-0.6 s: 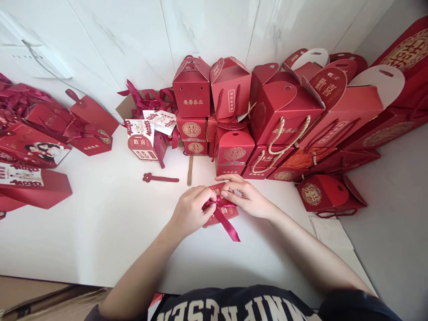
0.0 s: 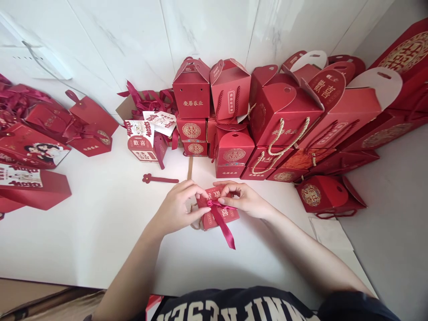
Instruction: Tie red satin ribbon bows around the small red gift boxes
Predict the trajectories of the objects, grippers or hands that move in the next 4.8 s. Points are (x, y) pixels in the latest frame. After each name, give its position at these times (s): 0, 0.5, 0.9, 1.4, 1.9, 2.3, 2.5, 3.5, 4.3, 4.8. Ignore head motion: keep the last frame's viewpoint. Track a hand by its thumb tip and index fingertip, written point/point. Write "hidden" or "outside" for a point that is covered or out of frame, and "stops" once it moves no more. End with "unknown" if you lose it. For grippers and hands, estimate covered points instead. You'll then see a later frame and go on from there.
left hand: (209, 207)/(207, 200) (205, 202)/(209, 205) (199, 204)/(203, 208) (194, 207)/(198, 208) (194, 197)/(196, 198) (207, 201)/(220, 196) (201, 198)/(205, 184) (200, 201)/(202, 202) (200, 203)/(203, 204) (203, 203)/(210, 200)
right hand: (220, 201)/(222, 202) (220, 202)/(223, 203) (228, 200)/(234, 203) (231, 196)/(233, 198) (230, 192)/(230, 194) (217, 208)/(211, 196) (222, 207)/(222, 205) (229, 242)/(220, 245) (225, 205)/(223, 204) (223, 208)/(226, 207)

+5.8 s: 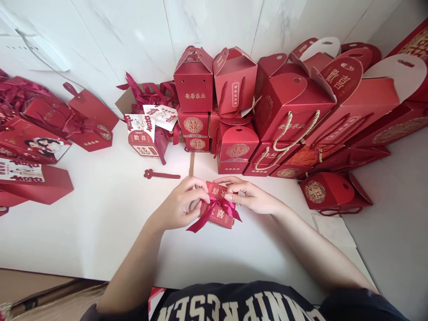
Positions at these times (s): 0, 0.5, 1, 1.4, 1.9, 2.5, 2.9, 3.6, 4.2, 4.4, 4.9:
left hand: (198, 203)/(209, 205) (205, 199)/(207, 203) (210, 201)/(199, 207) (210, 199)/(208, 209) (210, 189)/(203, 204) (212, 191)/(198, 201) (217, 199)/(207, 203) (216, 210)/(221, 192) (217, 214)/(219, 197) (215, 218)/(217, 198) (200, 218)/(199, 235)
right hand: (226, 197)/(230, 208) (228, 203)/(230, 209) (225, 199)/(230, 207) (230, 192)/(229, 193) (227, 203)/(232, 204) (230, 203)/(249, 210) (253, 219)/(258, 221) (226, 197)/(226, 199) (224, 190)/(226, 200) (223, 192)/(228, 201) (222, 196)/(225, 206)

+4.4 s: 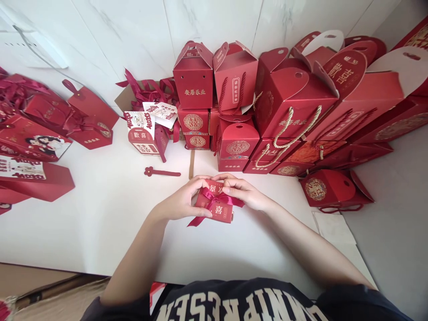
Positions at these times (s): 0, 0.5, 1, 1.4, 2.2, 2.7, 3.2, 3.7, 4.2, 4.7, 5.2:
small red gift box: (215, 202) (214, 203) (214, 203) (220, 203) (215, 204) (215, 196) stops
red satin ribbon: (215, 200) (215, 200) (214, 201) (216, 201) (214, 200) (215, 193) stops
left hand: (214, 215)/(217, 194) (200, 214)/(200, 231) (203, 221)/(199, 235) (216, 205)/(216, 200) (213, 195)/(199, 200) (214, 199)/(201, 194) (211, 195)/(196, 192) (204, 184)/(195, 197) (214, 181)/(207, 191) (220, 192)/(213, 192) (215, 200)/(218, 187)
right hand: (223, 189)/(228, 198) (222, 193)/(225, 203) (224, 188)/(219, 198) (226, 191)/(232, 200) (229, 195)/(234, 204) (229, 189)/(232, 197) (228, 186)/(231, 194) (228, 184)/(227, 195) (227, 184)/(230, 194) (222, 182)/(230, 190) (225, 182)/(232, 191)

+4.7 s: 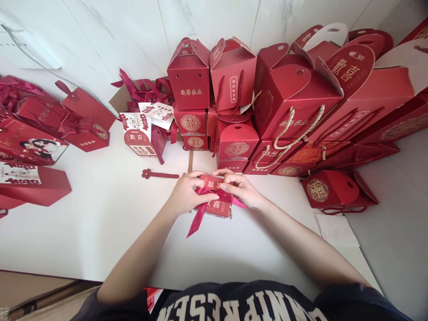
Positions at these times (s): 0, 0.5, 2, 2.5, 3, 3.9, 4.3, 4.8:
left hand: (219, 196)/(212, 195) (214, 205)/(217, 190) (218, 198)/(216, 197) stops
right hand: (221, 186)/(230, 194) (224, 186)/(231, 195) (221, 180)/(227, 191) (223, 190)/(229, 199) (219, 191)/(233, 193) (215, 194)/(230, 193) (218, 193)/(232, 196) (225, 189)/(233, 203)

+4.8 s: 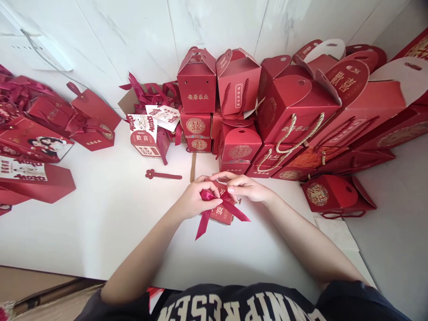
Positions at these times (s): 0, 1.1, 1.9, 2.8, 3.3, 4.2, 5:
small red gift box: (219, 202) (220, 203) (217, 202) (211, 206) stops
left hand: (222, 201)/(219, 199) (225, 198)/(222, 201) (213, 199)/(207, 197) (206, 214)/(192, 222) (213, 199)/(188, 207) (214, 202)/(189, 204) (209, 194)/(192, 206)
right hand: (228, 190)/(236, 204) (225, 194)/(229, 203) (232, 184)/(231, 191) (220, 222)/(207, 211) (222, 228)/(212, 222) (235, 209)/(243, 217) (238, 203)/(247, 210)

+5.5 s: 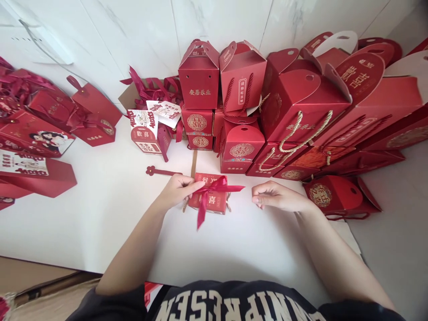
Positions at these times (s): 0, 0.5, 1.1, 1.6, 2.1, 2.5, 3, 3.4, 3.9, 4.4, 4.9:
small red gift box: (208, 193) (215, 193) (213, 196) (213, 198) (211, 198) (212, 193) (213, 191) (214, 191) (213, 191) (215, 192) (218, 195)
red satin ribbon: (210, 188) (215, 189) (216, 193) (216, 194) (216, 194) (215, 190) (217, 188) (215, 188) (215, 188) (218, 189) (218, 193)
left hand: (202, 182)/(186, 194) (207, 186)/(195, 199) (207, 188)/(192, 198) (202, 183)/(196, 197) (209, 200)/(204, 195) (201, 214)/(193, 228) (205, 198)/(202, 210) (203, 198)/(197, 209) (198, 199)/(191, 210) (216, 184)/(214, 187) (221, 191)/(217, 192)
right hand: (254, 200)/(264, 207) (237, 188)/(244, 195) (238, 195)/(244, 202) (245, 194)/(238, 190) (230, 188)/(232, 194) (226, 192)/(223, 195) (227, 181)/(229, 190) (226, 179)/(230, 189) (225, 176)/(231, 189) (224, 179)/(230, 191) (222, 181)/(233, 187)

